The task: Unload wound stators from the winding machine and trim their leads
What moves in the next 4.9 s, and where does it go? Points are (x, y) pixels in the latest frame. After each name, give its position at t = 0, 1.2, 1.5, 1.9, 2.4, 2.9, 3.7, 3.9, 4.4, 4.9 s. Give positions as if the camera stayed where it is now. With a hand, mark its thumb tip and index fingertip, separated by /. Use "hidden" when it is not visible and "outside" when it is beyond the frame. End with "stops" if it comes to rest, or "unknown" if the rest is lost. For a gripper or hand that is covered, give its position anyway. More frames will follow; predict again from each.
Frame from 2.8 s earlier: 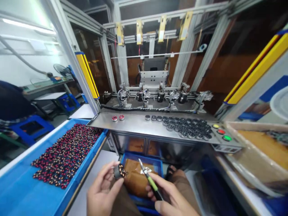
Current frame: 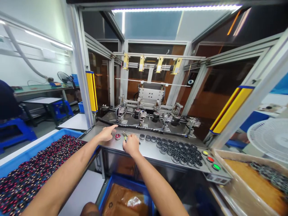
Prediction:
stator with red windings: (117, 137) (120, 210) (124, 207) (124, 200) (126, 213) (130, 210) (128, 209) outside outside outside
left hand: (118, 134)/(118, 130) outside/(112, 184) outside/(118, 188) (123, 212)/(118, 178) outside/(124, 185) outside/(124, 188) outside/(133, 194) outside/(131, 197) outside/(132, 206) outside/(132, 208)
right hand: (124, 140)/(128, 138) (143, 210)/outside outside outside outside outside (141, 213)/outside outside (142, 214)/(143, 204) (142, 207)/outside

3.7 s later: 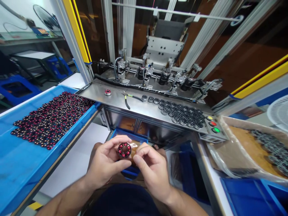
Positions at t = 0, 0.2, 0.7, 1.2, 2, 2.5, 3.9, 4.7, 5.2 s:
stator with red windings: (124, 150) (125, 155) (125, 158) (124, 160) (123, 159) (122, 161) (128, 160) (133, 152) (133, 153)
left hand: (130, 164)/(129, 141) (129, 160)/(126, 143) (126, 164)/(126, 149) (126, 166)/(126, 150) (126, 164)/(127, 149) (124, 168)/(129, 152) (133, 173)/(134, 151) (129, 170)/(137, 151) (121, 161)/(128, 153)
right hand: (135, 154)/(137, 161) (136, 157)/(138, 160) (136, 155)/(138, 148) (137, 151)/(137, 157) (134, 160)/(135, 162) (135, 165)/(133, 158) (137, 169)/(134, 168) (144, 154)/(140, 157) (145, 151)/(141, 158)

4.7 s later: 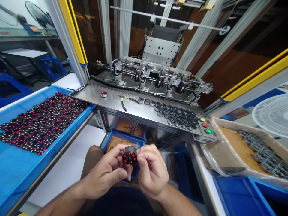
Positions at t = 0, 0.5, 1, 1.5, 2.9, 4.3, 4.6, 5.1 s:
stator with red windings: (130, 155) (130, 156) (130, 164) (129, 163) (128, 163) (130, 161) (130, 162) (127, 163)
left hand: (126, 174)/(134, 154) (117, 165)/(125, 157) (128, 169)/(133, 162) (131, 177)/(123, 154) (126, 172)/(122, 152) (128, 166)/(133, 160) (129, 167)/(132, 160) (114, 167)/(123, 148)
right hand: (141, 157)/(137, 160) (141, 153)/(137, 161) (141, 165)/(138, 167) (137, 154)/(137, 168) (134, 153)/(135, 164) (137, 177)/(153, 144) (137, 170)/(137, 160) (140, 160)/(137, 163)

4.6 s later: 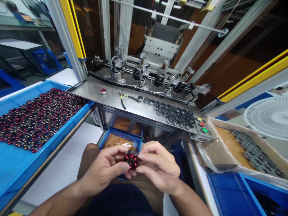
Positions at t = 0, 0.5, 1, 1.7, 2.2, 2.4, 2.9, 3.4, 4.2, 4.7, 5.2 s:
stator with red windings: (131, 160) (129, 160) (127, 156) (127, 164) (130, 154) (131, 156) (126, 143) (125, 147) (126, 154) (124, 153) (128, 155)
left hand: (130, 165)/(132, 158) (116, 165)/(124, 146) (123, 168)/(120, 150) (116, 157)/(124, 149) (128, 168)/(127, 146) (128, 169)/(127, 145) (124, 152)/(122, 142) (123, 156)/(121, 146) (127, 165)/(129, 145) (126, 163)/(127, 144) (129, 163)/(129, 147)
right hand: (138, 168)/(138, 158) (141, 157)/(138, 161) (144, 154)/(141, 159) (141, 156)/(139, 163) (146, 150)/(143, 157) (144, 153)/(142, 158) (132, 156)/(133, 167) (145, 147)/(125, 157) (137, 164)/(141, 147) (136, 161)/(131, 158) (136, 159)/(136, 164)

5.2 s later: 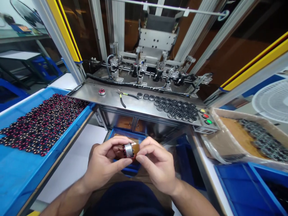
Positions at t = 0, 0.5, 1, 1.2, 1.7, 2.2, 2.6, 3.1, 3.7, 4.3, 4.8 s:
green-handled cutting pliers: (124, 96) (124, 96) (124, 96) (124, 96) (120, 96) (122, 98) (130, 127) (131, 168) (129, 167) (127, 169) (127, 166)
stator with red windings: (129, 151) (128, 161) (121, 158) (118, 160) (95, 141) (93, 140) (93, 144) (113, 146) (110, 145) (109, 150) (111, 151)
left hand: (130, 159)/(129, 144) (123, 166)/(131, 151) (119, 166)/(125, 154) (117, 166)/(123, 155) (97, 147)/(95, 135) (96, 145)/(93, 132) (97, 149)/(94, 136) (115, 151)/(114, 138) (112, 151)/(111, 139) (109, 153)/(110, 145) (110, 156)/(111, 148)
right hand: (136, 155)/(137, 160) (139, 162)/(139, 164) (131, 175)/(130, 159) (126, 168)/(122, 168) (119, 101)/(123, 93) (122, 102)/(122, 97) (126, 139)/(124, 124) (129, 185)/(124, 154) (131, 178)/(120, 156) (131, 180)/(119, 153) (131, 178)/(122, 150)

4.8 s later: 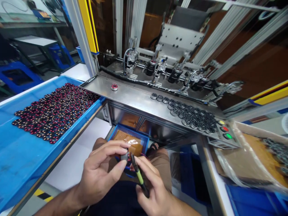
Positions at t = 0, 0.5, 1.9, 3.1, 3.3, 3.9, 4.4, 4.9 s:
green-handled cutting pliers: (139, 175) (143, 166) (142, 188) (145, 172) (142, 168) (133, 90) stops
stator with red windings: (125, 157) (125, 157) (126, 155) (117, 150) (116, 151) (14, 127) (8, 120) (3, 117)
left hand: (122, 161)/(126, 154) (122, 163)/(127, 156) (119, 161)/(121, 159) (108, 158)/(115, 134) (109, 159)/(111, 134) (22, 121)/(21, 120) (13, 114)/(7, 114) (14, 112)/(7, 112)
right hand: (141, 188)/(136, 157) (142, 179)/(140, 154) (150, 211)/(138, 170) (152, 188)/(146, 161) (146, 177)/(142, 150) (134, 95)/(137, 89) (134, 95)/(137, 92) (134, 95)/(136, 92)

